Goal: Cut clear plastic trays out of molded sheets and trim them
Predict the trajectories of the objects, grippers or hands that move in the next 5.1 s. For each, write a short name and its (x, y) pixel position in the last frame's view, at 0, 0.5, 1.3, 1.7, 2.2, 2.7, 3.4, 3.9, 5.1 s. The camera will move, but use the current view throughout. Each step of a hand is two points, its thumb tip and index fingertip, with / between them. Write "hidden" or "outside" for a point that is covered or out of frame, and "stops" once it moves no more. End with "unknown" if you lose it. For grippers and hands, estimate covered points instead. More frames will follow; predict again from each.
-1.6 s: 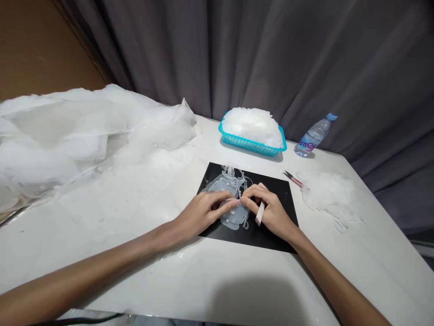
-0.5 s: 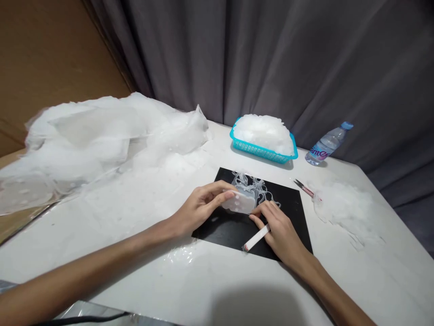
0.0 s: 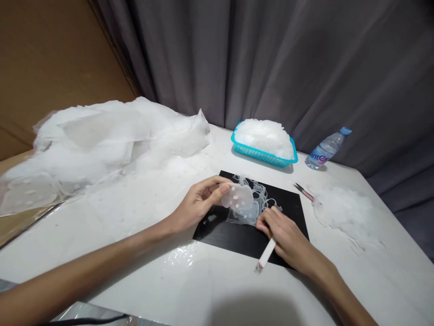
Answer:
white craft knife: (267, 254) (275, 253) (259, 242) (257, 238) (258, 237) (303, 221) (290, 229) (287, 237) (284, 239)
clear plastic tray: (237, 197) (238, 196) (235, 199) (241, 138) hidden hidden hidden hidden hidden
left hand: (231, 186)/(235, 189) (237, 193)/(238, 188) (238, 201)/(238, 198) (246, 139)/(241, 136) (250, 151)/(250, 151) (249, 236)/(264, 208) (246, 254)/(258, 221) (243, 247)/(260, 225) (242, 239)/(260, 226)
right hand: (259, 224)/(260, 231) (264, 230)/(272, 240) (257, 221)/(260, 226) (256, 217)/(258, 224) (257, 215)/(260, 224) (299, 204)/(276, 204) (267, 219)/(264, 221) (263, 226)/(256, 226) (262, 227)/(256, 227)

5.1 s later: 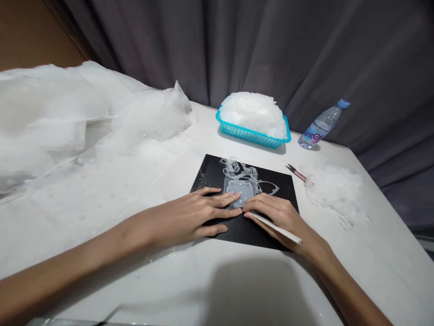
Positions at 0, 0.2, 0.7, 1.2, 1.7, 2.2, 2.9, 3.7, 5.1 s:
white craft knife: (273, 226) (270, 235) (270, 237) (269, 228) (263, 226) (313, 187) (265, 253) (262, 222) (252, 209)
clear plastic tray: (239, 192) (239, 192) (239, 192) (236, 191) (238, 188) (265, 176) (227, 195) (237, 223) (243, 224)
stringy clear plastic offcut: (244, 174) (244, 174) (244, 174) (246, 177) (250, 176) (256, 181) (247, 180) (241, 183) (238, 186)
left hand: (228, 230)/(248, 214) (228, 229)/(248, 215) (229, 200)/(225, 204) (243, 202)/(234, 211) (237, 198)/(232, 205) (230, 200)/(226, 204) (236, 192)/(235, 194) (244, 219)/(244, 222) (237, 233)/(246, 236)
right hand: (250, 215)/(243, 215) (247, 215)/(241, 214) (244, 209)/(237, 202) (244, 207)/(238, 207) (242, 204)/(236, 200) (288, 166)/(283, 168) (234, 236)/(220, 225) (244, 202)/(246, 213) (250, 191)/(250, 199)

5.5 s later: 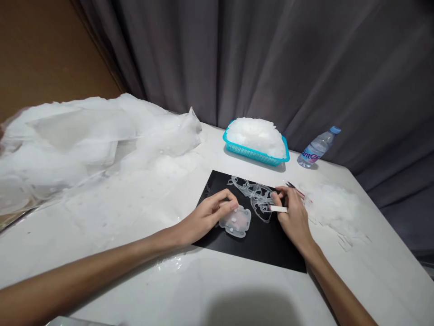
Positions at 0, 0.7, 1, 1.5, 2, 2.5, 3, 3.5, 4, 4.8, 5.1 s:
white craft knife: (277, 208) (322, 193) (356, 195) (281, 232) (258, 260) (261, 261) (259, 251) (261, 253) (261, 255) (259, 254) (263, 235)
clear plastic tray: (235, 219) (234, 218) (233, 216) (231, 214) (233, 220) (234, 219) (235, 210) (236, 212) (237, 213) (237, 212) (239, 217)
stringy clear plastic offcut: (256, 195) (302, 187) (323, 203) hidden hidden hidden hidden hidden hidden hidden hidden
left hand: (238, 201)/(233, 210) (241, 209)/(242, 206) (241, 211)/(240, 209) (241, 202)/(238, 206) (243, 209)/(241, 213) (244, 210)/(241, 213) (234, 194)/(243, 196) (236, 198)/(245, 199) (240, 204)/(248, 204) (226, 180)/(249, 199) (241, 199)/(254, 211)
right hand: (274, 195)/(275, 190) (316, 180)/(314, 183) (355, 186)/(351, 189) (276, 207)/(265, 201) (248, 231)/(237, 222) (253, 229)/(242, 219) (248, 229)/(241, 217) (252, 226)/(244, 218) (252, 227)/(246, 219) (254, 227)/(246, 218) (251, 219)/(252, 199)

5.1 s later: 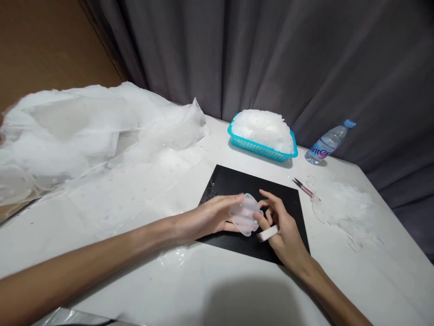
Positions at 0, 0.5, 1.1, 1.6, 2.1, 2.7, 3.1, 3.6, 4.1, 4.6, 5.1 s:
white craft knife: (269, 233) (370, 196) (312, 198) (276, 215) (278, 195) (279, 200) (283, 200) (272, 207) (269, 209) (271, 215) (265, 224)
molded clear plastic sheet: (142, 187) (128, 192) (126, 200) (220, 239) (242, 245) (248, 245) stops
clear plastic tray: hidden hidden hidden (249, 182) (243, 179) (238, 189) stops
left hand: (247, 195)/(260, 208) (205, 175)/(202, 171) (201, 168)/(195, 174) (267, 211)/(269, 210) (254, 232)/(253, 201) (246, 208)/(246, 191) (243, 214)/(249, 188) (241, 215)/(241, 195) stops
right hand: (256, 215)/(257, 195) (366, 180)/(366, 181) (313, 186)/(312, 183) (269, 203)/(269, 199) (274, 190)/(273, 184) (278, 187)/(273, 187) (260, 191)/(254, 200) (248, 206)/(246, 205) (245, 206)/(244, 208) (249, 207)/(244, 210) (244, 208)/(241, 209)

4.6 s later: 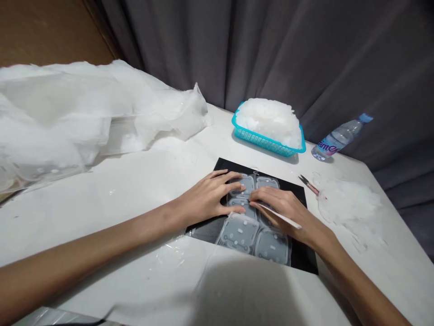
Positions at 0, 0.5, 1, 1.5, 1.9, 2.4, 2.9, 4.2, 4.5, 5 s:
white craft knife: (277, 215) (269, 223) (266, 216) (320, 171) (290, 214) (263, 206) (261, 186) (290, 197) stops
clear plastic tray: (241, 184) (241, 184) (243, 178) (275, 161) (241, 190) (241, 201) (251, 216) (243, 195) (243, 196) (245, 199)
left hand: (244, 213)/(244, 190) (244, 212)/(243, 190) (244, 187)/(235, 193) (239, 188)/(227, 190) (248, 188)/(247, 191) (248, 189)/(242, 197) (248, 224)/(253, 232) (239, 170)/(254, 181) (239, 170)/(255, 180) (237, 166)/(255, 183)
right hand: (253, 205)/(248, 207) (248, 206)/(243, 205) (248, 198)/(240, 186) (293, 155)/(287, 159) (253, 214)/(241, 220) (245, 190)/(246, 191) (263, 168)/(263, 174) (264, 186)/(256, 186) (263, 192)/(256, 186) (263, 193)/(256, 191)

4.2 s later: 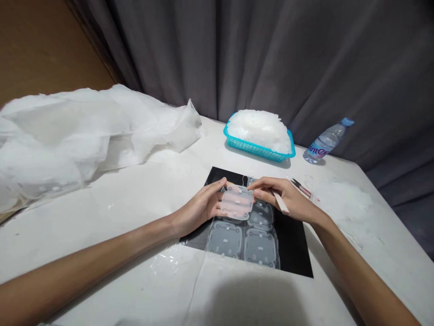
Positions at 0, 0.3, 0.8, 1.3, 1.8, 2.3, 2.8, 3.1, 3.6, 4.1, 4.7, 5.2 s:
white craft knife: (280, 202) (280, 202) (279, 205) (280, 204) (281, 204) (273, 196) (258, 214) stops
red-handled snips: (302, 188) (302, 188) (302, 188) (302, 188) (302, 188) (302, 188) (302, 188) (301, 184) (281, 168) (243, 194) (240, 197) (238, 198)
clear plastic tray: (236, 202) (236, 203) (238, 206) (239, 206) (239, 207) (239, 213) (233, 208) (233, 211) (230, 207) (222, 197) (220, 199) (219, 200)
left hand: (230, 179)/(245, 188) (230, 179)/(246, 187) (227, 175)/(246, 190) (241, 196)/(246, 195) (243, 204)/(245, 196) (247, 223)/(248, 204) (244, 210)/(238, 207) (243, 208)/(236, 200) (244, 209)/(235, 205) (237, 198)/(228, 196) stops
right hand: (253, 193)/(247, 193) (252, 198)/(247, 193) (253, 199)/(247, 198) (253, 197)/(248, 196) (253, 197)/(247, 196) (253, 187)/(250, 186) (296, 185)/(299, 183) (304, 185)/(304, 189) (284, 165)/(280, 174) (255, 198)/(243, 200) (252, 201)/(238, 193) (249, 203)/(235, 195)

